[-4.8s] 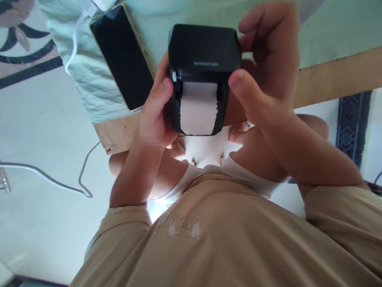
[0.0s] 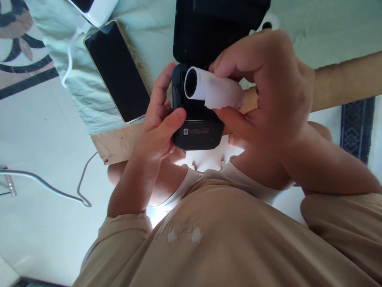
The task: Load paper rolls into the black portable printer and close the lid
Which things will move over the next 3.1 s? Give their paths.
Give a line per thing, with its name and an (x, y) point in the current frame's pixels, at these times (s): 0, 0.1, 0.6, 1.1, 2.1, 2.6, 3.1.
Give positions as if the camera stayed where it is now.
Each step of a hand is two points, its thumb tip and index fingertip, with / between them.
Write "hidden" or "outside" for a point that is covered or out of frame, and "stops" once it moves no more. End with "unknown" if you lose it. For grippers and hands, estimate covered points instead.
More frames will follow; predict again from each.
thin paper roll with wide core: (214, 88) (213, 88) (201, 97) (194, 105) (194, 111) (195, 110) (199, 113)
left hand: (183, 107)/(172, 67) (181, 108)/(172, 68) (185, 103)/(172, 68) (190, 117)/(168, 66) (191, 121)/(167, 62) (199, 125)/(168, 62) (192, 135)/(172, 68)
right hand: (223, 103)/(208, 80) (228, 98)/(212, 80) (206, 98)/(211, 101) (203, 116)/(200, 109) (206, 121)/(197, 107) (205, 121)/(200, 104) unknown

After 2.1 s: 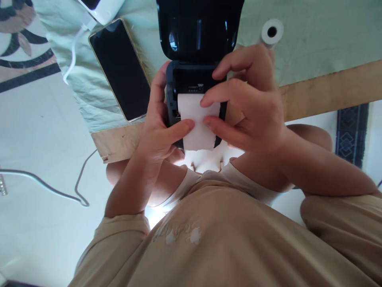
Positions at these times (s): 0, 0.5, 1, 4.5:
thin paper roll with wide core: (198, 110) (200, 109) (203, 112) (204, 99)
left hand: (195, 120)/(172, 61) (204, 124)/(174, 61) (196, 134)/(177, 67) (187, 100)/(194, 93)

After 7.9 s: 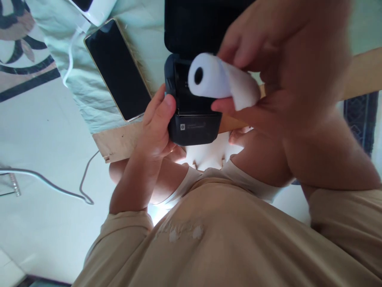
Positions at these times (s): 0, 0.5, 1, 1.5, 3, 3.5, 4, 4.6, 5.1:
black portable printer: (193, 99) (193, 100) (185, 97) (182, 96) (184, 90) (186, 98) stops
thick paper roll with narrow core: (221, 81) (200, 88) (189, 100) (186, 105) (191, 114) (195, 133) (193, 135) (192, 131) (191, 131)
left hand: (174, 89)/(186, 90) (186, 102)/(181, 91) (175, 103)/(177, 94) (181, 109)/(170, 87) (187, 117)/(170, 87) (181, 119)/(167, 82) (176, 106)/(169, 74) (155, 92)/(169, 80) (157, 92)/(167, 88)
right hand: (215, 87)/(209, 74) (207, 90)/(198, 92) (189, 125)/(194, 121) (189, 127)/(181, 101) (216, 96)/(195, 80) (209, 118)/(191, 58) (202, 121)/(188, 48) (208, 116)/(190, 47) (200, 112)/(187, 49)

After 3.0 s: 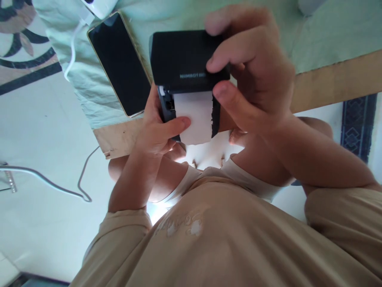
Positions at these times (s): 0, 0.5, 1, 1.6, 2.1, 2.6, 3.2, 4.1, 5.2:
black portable printer: (189, 84) (190, 93) (190, 96) (190, 94) (190, 95) (189, 95) (199, 95) (195, 97) (198, 96)
thick paper roll with narrow core: (194, 110) (197, 129) (196, 131) (194, 127) (193, 128) (191, 126) (201, 99) outside (268, 25)
left hand: (191, 113)/(174, 82) (185, 113)/(171, 77) (181, 100)/(173, 69) (159, 86)/(173, 75) (160, 87)/(171, 84) (165, 77)/(173, 84) (180, 81)/(190, 79) (172, 80)/(186, 79) (178, 80)/(186, 79)
right hand: (223, 90)/(201, 74) (214, 113)/(198, 52) (207, 116)/(193, 43) (213, 111)/(196, 41) (205, 107)/(192, 44) (197, 114)/(198, 34) (213, 74)/(211, 75) unknown

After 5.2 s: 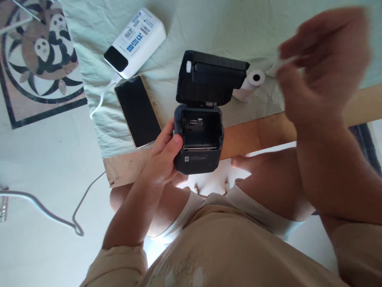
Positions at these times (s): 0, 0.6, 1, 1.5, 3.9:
thin paper roll with wide core: (278, 65) (292, 52) (274, 81) (236, 142) (202, 145)
left hand: (182, 127)/(189, 120) (183, 127)/(190, 120) (184, 130)/(193, 119) (179, 131)/(190, 121) (199, 150)/(182, 115)
right hand: (276, 80)/(285, 36) (281, 70)/(285, 34) unknown

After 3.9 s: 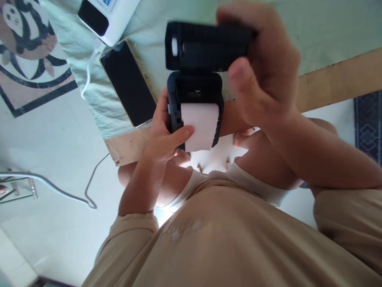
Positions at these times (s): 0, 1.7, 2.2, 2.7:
black portable printer: (195, 105) (189, 111) (189, 112) (192, 104)
thin paper roll with wide core: (199, 120) (191, 138) (188, 140) (194, 125)
left hand: (196, 124)/(177, 87) (161, 101)/(174, 97) (167, 105)/(171, 105) (162, 101)/(177, 94)

